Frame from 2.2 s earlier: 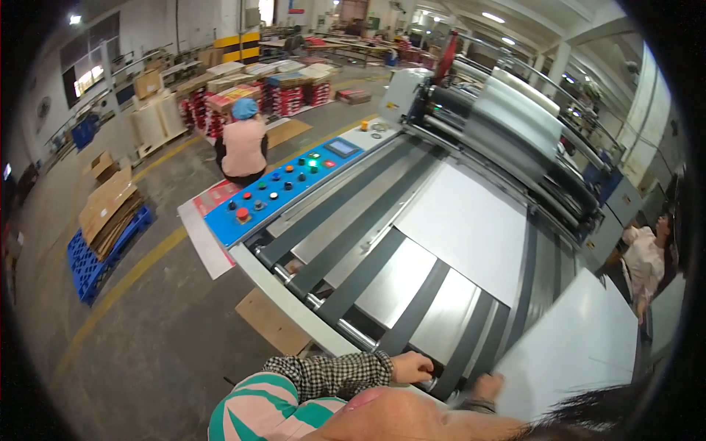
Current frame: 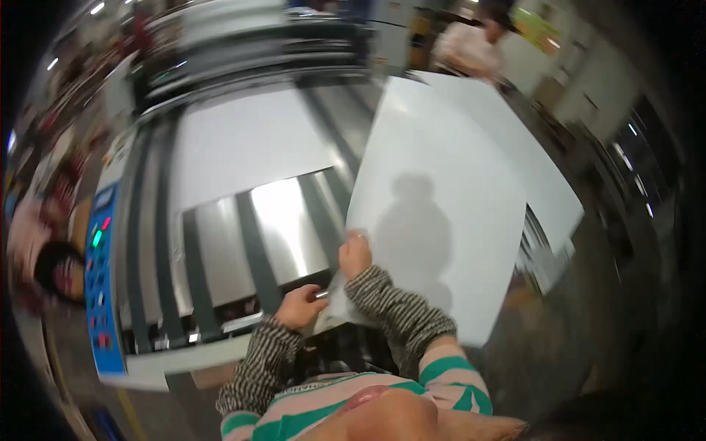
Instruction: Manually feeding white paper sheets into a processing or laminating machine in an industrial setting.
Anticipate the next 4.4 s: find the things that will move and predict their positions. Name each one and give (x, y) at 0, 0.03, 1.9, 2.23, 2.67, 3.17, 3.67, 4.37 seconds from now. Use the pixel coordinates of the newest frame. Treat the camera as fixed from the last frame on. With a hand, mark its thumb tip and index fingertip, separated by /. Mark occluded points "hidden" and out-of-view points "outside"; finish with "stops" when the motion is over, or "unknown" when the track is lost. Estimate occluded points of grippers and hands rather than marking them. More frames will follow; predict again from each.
white paper sheet: (436, 204) (430, 210) (198, 187) (198, 187) (198, 187) hidden hidden hidden
white paper sheet: (529, 160) (529, 160) (529, 160) (396, 193) (251, 271) (205, 235) (163, 217) (163, 217)
white paper sheet: hidden hidden hidden hidden (501, 148) (501, 148) (501, 148) (381, 205)
left hand: (322, 298)/(314, 292) (328, 301)/(319, 295) (241, 279)/(236, 274) (337, 296)/(335, 281) (233, 331)/(233, 323) (215, 327)/(217, 322) (180, 308)/(179, 308) (321, 301)/(320, 294)
right hand: (352, 240)/(353, 236) (337, 245)/(337, 242) (508, 190)/(510, 183) (364, 228)/(366, 227) (342, 254)/(348, 241) (317, 250)/(322, 230) (446, 171)/(449, 168) (327, 247)/(328, 245)

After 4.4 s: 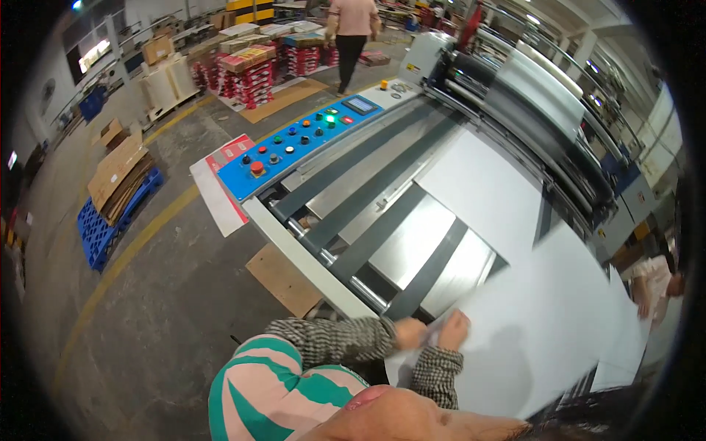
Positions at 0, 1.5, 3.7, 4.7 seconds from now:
white paper sheet: (524, 331) (463, 218) hidden hidden
white paper sheet: hidden hidden (613, 300) (451, 285)
left hand: (418, 340)/(421, 335) (332, 236)/(328, 234) (327, 230)/(320, 227) (358, 284)/(362, 280)
right hand: (459, 316)/(459, 315) (532, 319)/(532, 317) (556, 336)/(554, 338) (468, 338)/(482, 335)

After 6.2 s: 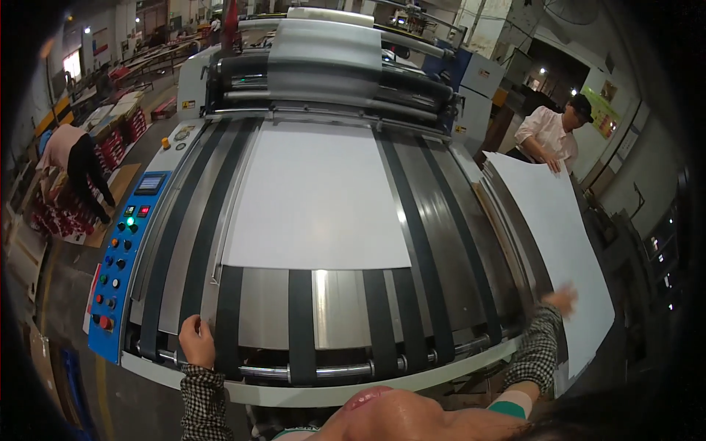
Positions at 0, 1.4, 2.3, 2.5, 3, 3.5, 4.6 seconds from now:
white paper sheet: (563, 248) (266, 278) (226, 252) (226, 252) (226, 252) hidden hidden
white paper sheet: hidden (559, 250) (524, 215) (493, 285) (318, 320) (295, 273) (298, 199)
white paper sheet: hidden hidden hidden hidden (566, 256) (566, 256) (515, 253)
left hand: (202, 322)/(197, 317) (225, 351)/(226, 348) (317, 340)/(310, 334) (384, 368)/(380, 356) (244, 389)/(247, 382) (230, 355)/(233, 352) (384, 363)/(378, 346)
right hand: (553, 293)/(571, 287) (356, 294)/(368, 276) (511, 304)/(517, 303) (410, 307)/(410, 309) (379, 336)/(389, 319) (355, 300)/(364, 281) (461, 313)/(465, 310)

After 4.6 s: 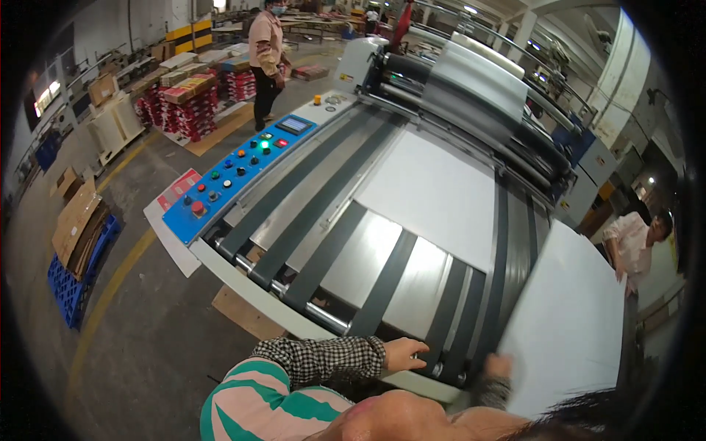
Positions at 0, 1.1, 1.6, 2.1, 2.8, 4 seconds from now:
white paper sheet: (568, 325) (412, 232) (457, 203) (457, 203) (457, 203) hidden
white paper sheet: hidden (599, 337) (599, 337) (506, 352) (399, 294) (428, 211)
white paper sheet: hidden hidden hidden (608, 353) (608, 353) (587, 313)
left hand: (427, 362)/(428, 347) (299, 277)/(303, 276) (273, 250)/(268, 241) (384, 359)/(386, 348) (275, 337)/(281, 333) (369, 303)/(365, 298)
right hand: (497, 362)/(501, 362) (429, 300)/(444, 290) (562, 386)/(587, 382) (423, 319)/(425, 317) (419, 346)/(436, 335) (542, 385)/(548, 385)

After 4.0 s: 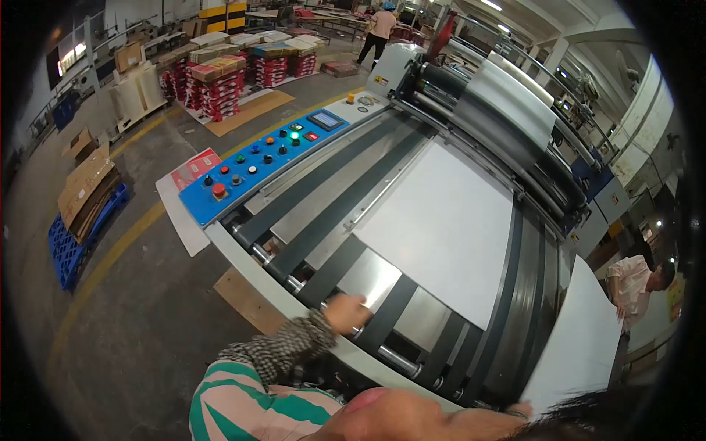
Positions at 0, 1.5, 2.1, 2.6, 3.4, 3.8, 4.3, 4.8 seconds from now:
white paper sheet: (579, 342) (433, 238) (467, 213) (467, 213) hidden hidden hidden hidden
white paper sheet: hidden (590, 365) (590, 365) (536, 355) (428, 277) (432, 226) (463, 214) (463, 214)
white paper sheet: hidden hidden hidden (597, 351) (597, 351) (597, 351) (597, 351) (526, 360)
left hand: (373, 310)/(369, 305) (303, 288)/(305, 288) (301, 255)/(290, 255) (403, 370)/(398, 364) (293, 317)/(298, 315) (307, 261)/(302, 257) (318, 211)/(320, 182) (383, 336)/(380, 322)
right hand: (526, 406)/(532, 407) (429, 319)/(444, 311) (550, 385)/(561, 382) (442, 344)/(442, 347) (420, 343)/(437, 334) (437, 299)/(448, 291) (548, 424)/(561, 419) (433, 336)/(447, 328)

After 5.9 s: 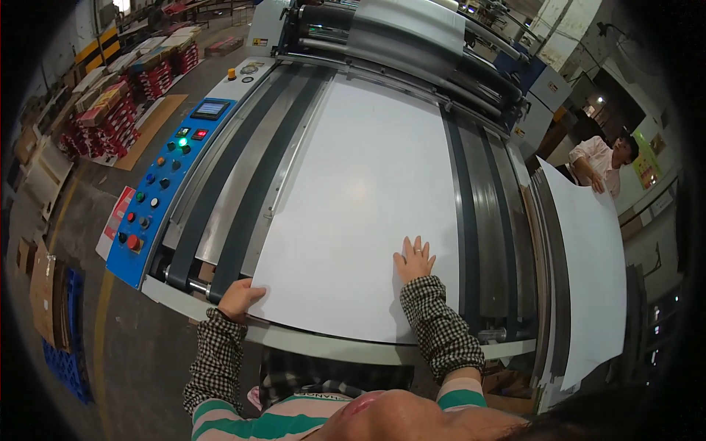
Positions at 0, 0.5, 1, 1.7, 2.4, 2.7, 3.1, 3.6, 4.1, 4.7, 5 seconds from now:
white paper sheet: (359, 209) (376, 177) (376, 177) hidden hidden hidden hidden hidden hidden hidden hidden
white paper sheet: (590, 270) (590, 270) (501, 297) (372, 290) (378, 191) (378, 191) (378, 191) (378, 191) hidden hidden hidden
white paper sheet: hidden hidden (588, 272) (588, 272) (588, 272) (579, 252) (492, 327) (375, 296) (359, 239) (377, 186) (377, 186)
white paper sheet: hidden hidden hidden hidden hidden hidden (589, 272) (589, 272) (589, 272) (589, 272) (566, 283)
left hand: (263, 290)/(268, 286) (239, 261)/(235, 261) (387, 340)/(383, 329) (264, 336)/(269, 328) (240, 257)/(235, 258) (278, 271)/(275, 269) (379, 336)/(376, 326) (271, 326)/(276, 320) (259, 312)/(264, 309) (234, 277)/(235, 278) (343, 297)/(339, 293)
right hand: (396, 255)/(408, 240) (544, 271)/(560, 260) (419, 293)/(421, 292) (399, 305)/(413, 288) (465, 255)/(465, 251) (551, 331)/(562, 324) (404, 291)/(410, 285) (410, 306)/(425, 291) (396, 289)/(411, 272) (564, 314)/(578, 307) (510, 309)/(511, 307)

